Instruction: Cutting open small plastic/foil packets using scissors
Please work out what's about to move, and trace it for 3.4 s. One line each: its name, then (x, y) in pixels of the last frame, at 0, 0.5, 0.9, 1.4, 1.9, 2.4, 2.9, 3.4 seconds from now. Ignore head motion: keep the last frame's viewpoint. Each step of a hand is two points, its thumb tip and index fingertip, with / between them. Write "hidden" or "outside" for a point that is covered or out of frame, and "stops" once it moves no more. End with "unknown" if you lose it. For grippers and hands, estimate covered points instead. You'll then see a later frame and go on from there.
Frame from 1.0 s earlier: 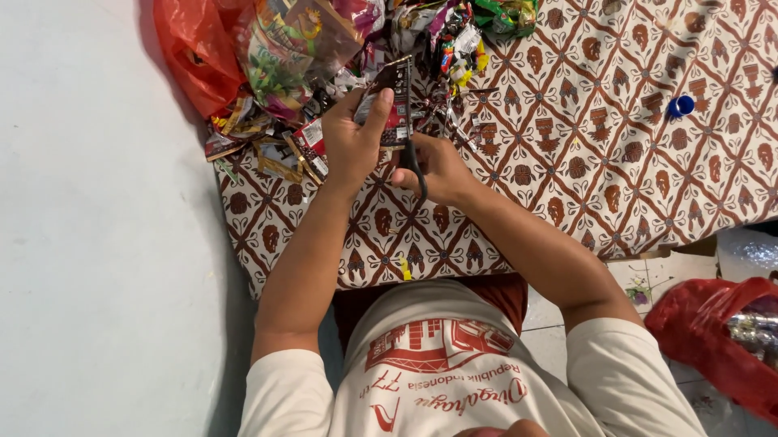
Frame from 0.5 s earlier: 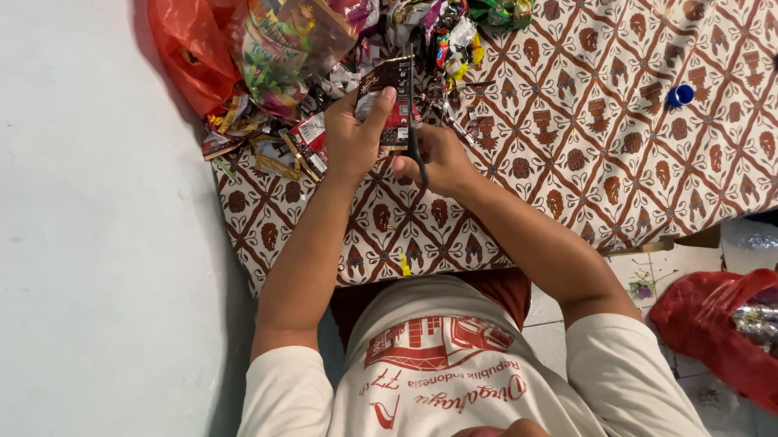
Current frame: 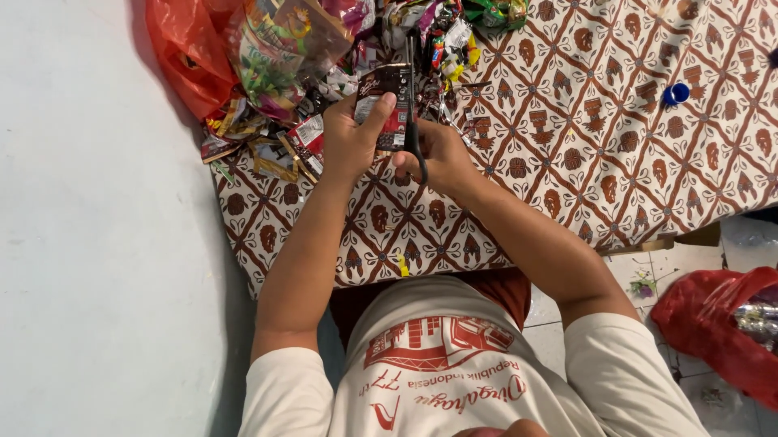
black-handled scissors: (412, 118) (388, 145) (385, 149) (385, 149) (388, 145) stops
dark brown and red foil packet: (384, 107) (340, 87) (344, 83) (348, 86) (350, 86) (353, 86) (354, 87) (359, 90)
left hand: (391, 98)/(387, 115) (342, 81)/(341, 114) (338, 78)/(345, 102) (346, 82)/(354, 97) (348, 80)/(358, 87) (351, 82)/(360, 94) (353, 81)/(361, 98) (359, 84)/(361, 110)
right hand: (377, 157)/(395, 158) (384, 185)/(387, 184) (383, 196)/(386, 186) (379, 195)/(387, 185) (385, 193)/(389, 186) (383, 193)/(389, 184) (384, 193)/(390, 184) (384, 190)/(395, 181)

